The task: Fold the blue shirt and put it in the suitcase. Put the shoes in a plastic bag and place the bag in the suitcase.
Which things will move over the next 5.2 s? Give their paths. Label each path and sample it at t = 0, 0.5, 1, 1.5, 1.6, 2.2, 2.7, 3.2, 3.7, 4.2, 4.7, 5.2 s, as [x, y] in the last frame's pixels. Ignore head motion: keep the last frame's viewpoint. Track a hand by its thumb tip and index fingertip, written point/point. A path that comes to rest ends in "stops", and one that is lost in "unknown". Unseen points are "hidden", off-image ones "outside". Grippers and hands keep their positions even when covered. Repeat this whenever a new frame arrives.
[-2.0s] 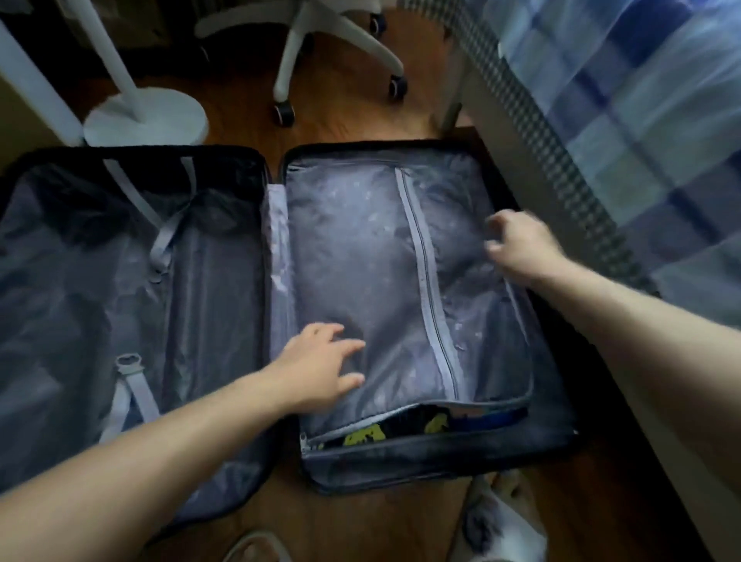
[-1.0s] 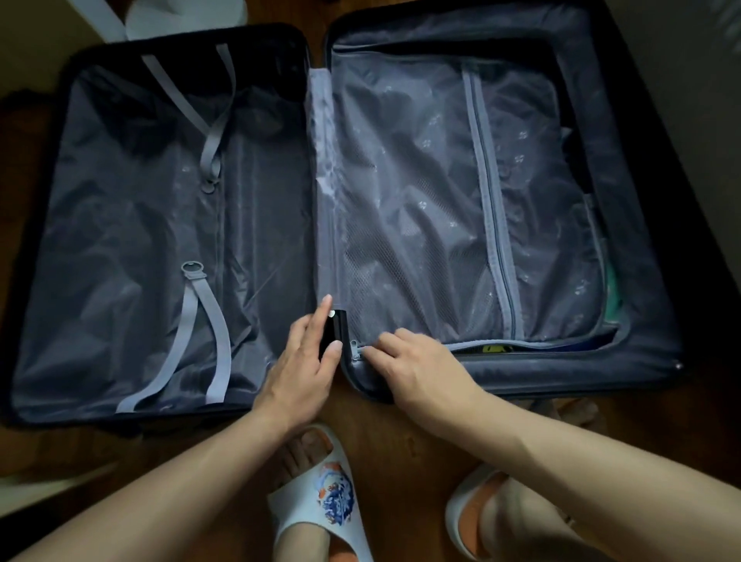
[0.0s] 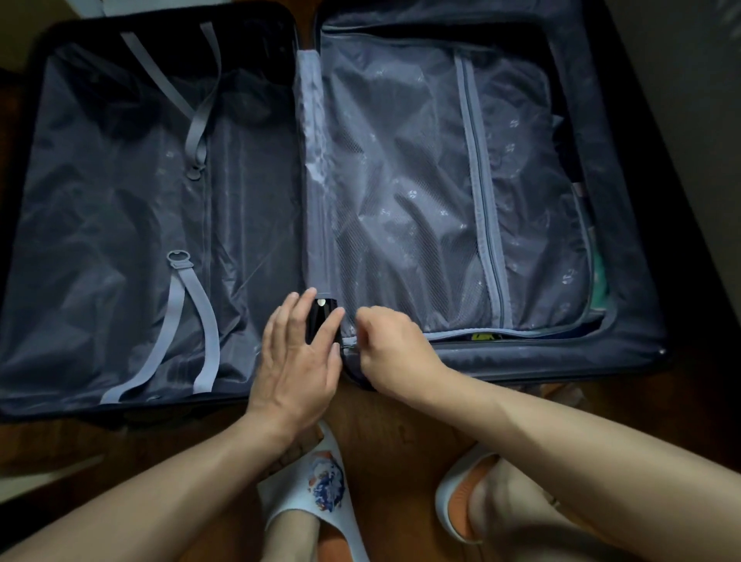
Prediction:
grey zippered suitcase divider flap: [454, 191] [441, 197] [441, 219] [453, 230] [456, 220] [457, 193] [474, 178] [493, 171] stops
left hand: [332, 347]/[334, 311] [410, 373]/[415, 333] [384, 204]/[378, 178] [329, 106]/[297, 100] [329, 108]/[300, 104] [330, 107]/[302, 97] [330, 103]/[300, 91] [196, 255]/[205, 247] [159, 341]/[173, 334] unknown
right hand: [366, 342]/[363, 339] [646, 316]/[649, 309] [619, 225]/[611, 217] [562, 46]/[562, 44] [558, 15]/[557, 13] outside [326, 30]/[321, 21] [300, 187]/[296, 150] [300, 329]/[308, 267] unknown

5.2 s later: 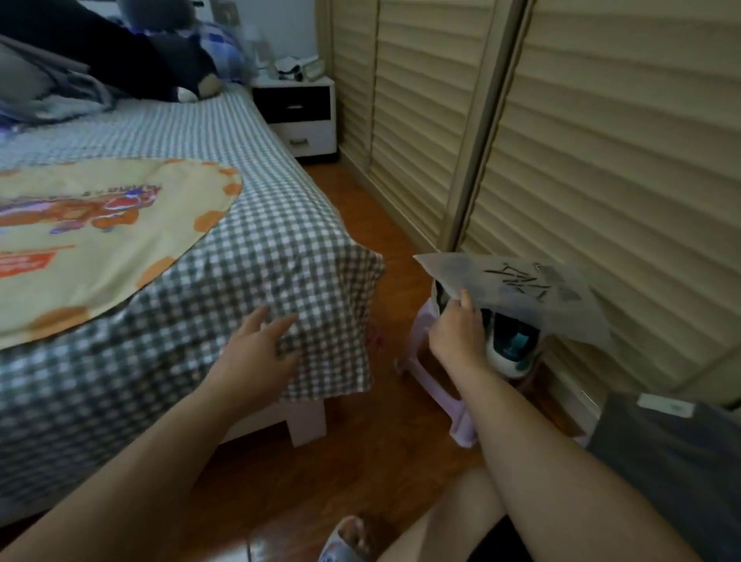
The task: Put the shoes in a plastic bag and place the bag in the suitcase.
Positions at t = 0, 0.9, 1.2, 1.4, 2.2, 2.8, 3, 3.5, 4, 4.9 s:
clear plastic bag with black logo: [521, 292] outside outside outside outside outside stops
black and teal sneaker: [513, 342] [513, 342] [513, 342] [513, 342] [513, 342] [513, 342] [513, 342] [515, 316] [555, 277] outside
left hand: [299, 349]/[293, 309] outside outside outside outside outside [142, 428]/[147, 360] [339, 345]/[326, 287] [311, 344]/[330, 291] outside
right hand: [444, 313]/[457, 296] [41, 360]/outside [121, 343]/[52, 375] [154, 281]/[154, 265] outside [112, 345]/[111, 355] [194, 339]/[187, 340] [500, 335]/[520, 307] [536, 314]/[549, 306] [26, 302]/[35, 284]

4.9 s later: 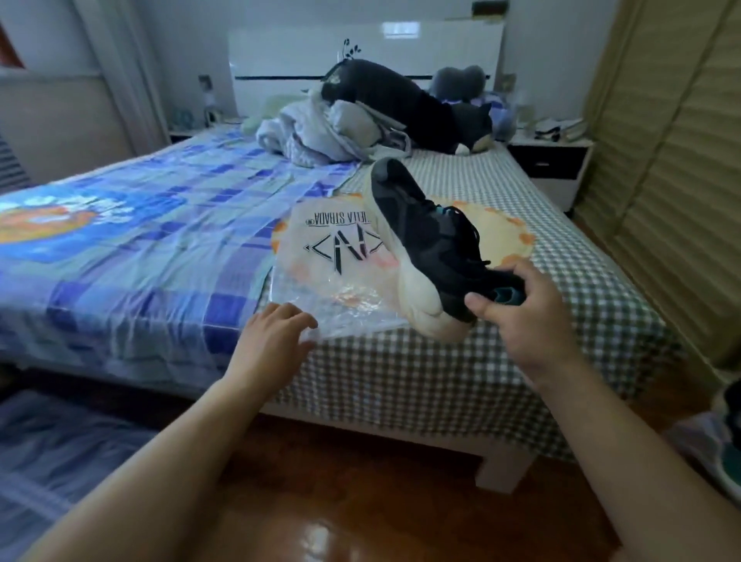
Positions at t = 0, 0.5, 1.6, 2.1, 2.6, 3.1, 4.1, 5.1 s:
clear plastic bag with black logo: [342, 267] [314, 277] [345, 254] [352, 269] [355, 262] [359, 263] [351, 256] [339, 252]
black and teal sneaker: [434, 253] [396, 278] [390, 311] [389, 267] [389, 253] [383, 253] [372, 231] [383, 241]
black and teal sneaker: [729, 435] hidden hidden hidden hidden hidden hidden outside
left hand: [311, 349]/[311, 332] [310, 300]/[312, 306] [348, 266]/[353, 265] [337, 329]/[328, 271] [308, 312]/[319, 267] [299, 303]/[282, 260] [268, 294]/[261, 254] [589, 394]/[593, 328]
right hand: [466, 297]/[482, 288] [481, 320]/[484, 300] [403, 319]/[417, 298] [401, 285]/[431, 243] [413, 256]/[446, 223] [396, 277]/[436, 225] [396, 251]/[418, 242] outside

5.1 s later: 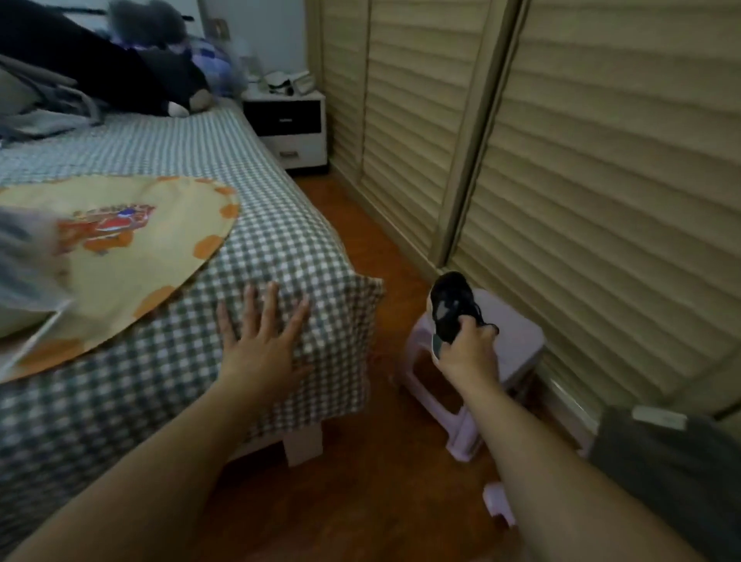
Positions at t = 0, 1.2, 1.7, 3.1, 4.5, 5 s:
clear plastic bag with black logo: [25, 284] [25, 284] outside [74, 283] [27, 310] [12, 310]
black and teal sneaker: [452, 311] [139, 244] outside outside outside outside
left hand: [317, 356]/[302, 292] outside outside outside outside [36, 357]/[68, 368]
right hand: [446, 341]/[461, 323] [264, 264]/[257, 234] [28, 384]/[32, 342] outside [20, 369]/[19, 379] [24, 373]/[23, 388]

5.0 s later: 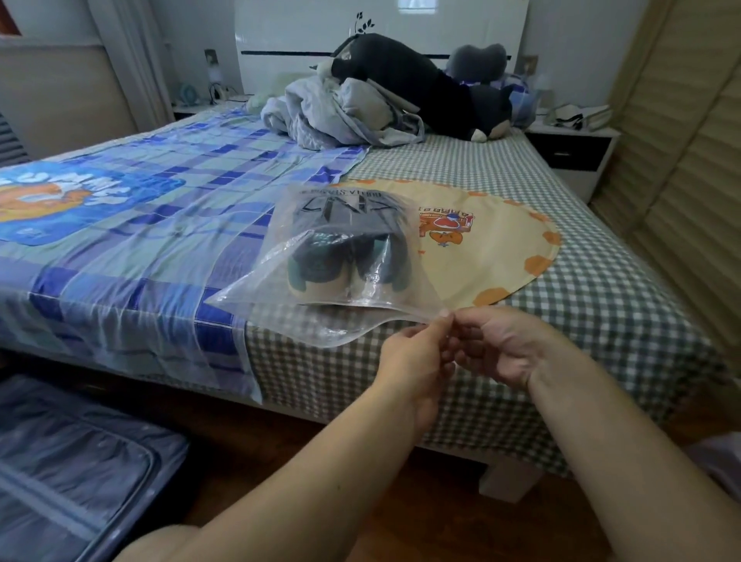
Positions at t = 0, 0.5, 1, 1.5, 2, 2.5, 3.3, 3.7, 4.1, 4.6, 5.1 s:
clear plastic bag with black logo: [342, 261] [343, 256] [347, 252] [338, 253] [325, 298] [321, 338] outside outside outside outside outside
black and teal sneaker: [380, 246] [380, 246] [380, 246] [380, 246] [373, 275] [366, 298] [100, 447] outside outside outside outside
black and teal sneaker: [322, 246] [322, 246] [322, 246] [322, 246] [306, 286] [296, 318] outside outside outside outside outside
left hand: [450, 314]/[456, 329] [420, 299]/[434, 319] [312, 291]/[320, 304] [204, 284]/[208, 299] [231, 422]/[215, 442] [279, 312]/[252, 295] outside outside outside outside outside
right hand: [437, 321]/[440, 332] [441, 313]/[443, 317] [449, 307]/[453, 311] [448, 308]/[455, 309] [475, 357]/[479, 364] [354, 306]/[394, 289] [49, 486]/[59, 420] outside outside outside outside

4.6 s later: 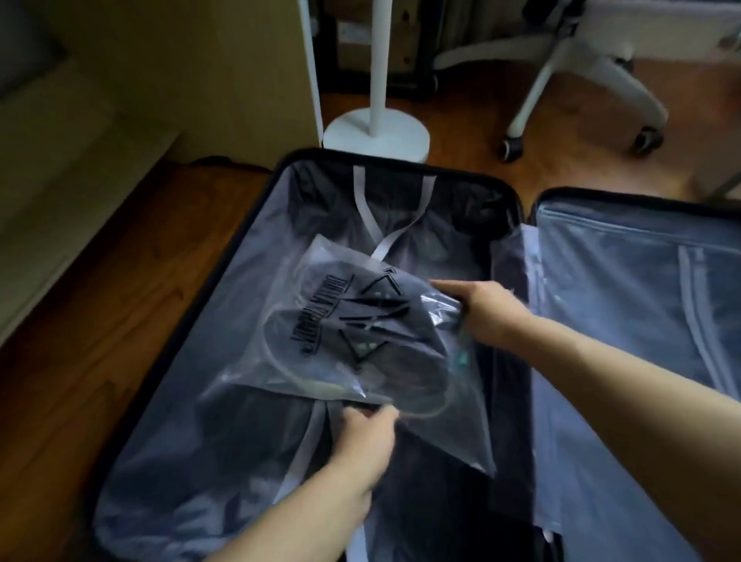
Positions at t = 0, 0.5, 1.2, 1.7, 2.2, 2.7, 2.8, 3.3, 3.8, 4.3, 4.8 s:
clear plastic bag with black logo: [359, 348] [362, 349] [354, 342] [358, 343] [371, 280] [393, 269] [395, 270] [404, 282] [404, 282] hidden hidden
black and teal sneaker: [376, 304] [369, 310] [366, 300] [365, 303] [390, 251] [391, 240] [393, 241] [408, 254] hidden hidden hidden
black and teal sneaker: [353, 365] [362, 368] [356, 365] [356, 366] [368, 306] [383, 288] [383, 290] [388, 304] hidden hidden hidden
grey suitcase strap with buckle: [384, 238] [373, 229] [370, 230] [385, 230] [366, 222] [371, 263] [370, 268] [382, 266] hidden hidden hidden
left hand: [397, 396]/[377, 406] [384, 381]/[385, 316] [389, 422]/[375, 353] [393, 444]/[385, 359] [385, 320]/[381, 279] [326, 333]/[327, 286] [328, 348]/[328, 291] [371, 422]/[363, 365] unknown
right hand: [453, 323]/[430, 287] [360, 245]/[376, 265] [380, 249]/[379, 247] [401, 247]/[405, 246] [368, 258]/[362, 260] [365, 297]/[367, 305] [363, 295]/[368, 306] [603, 534]/[588, 513] unknown

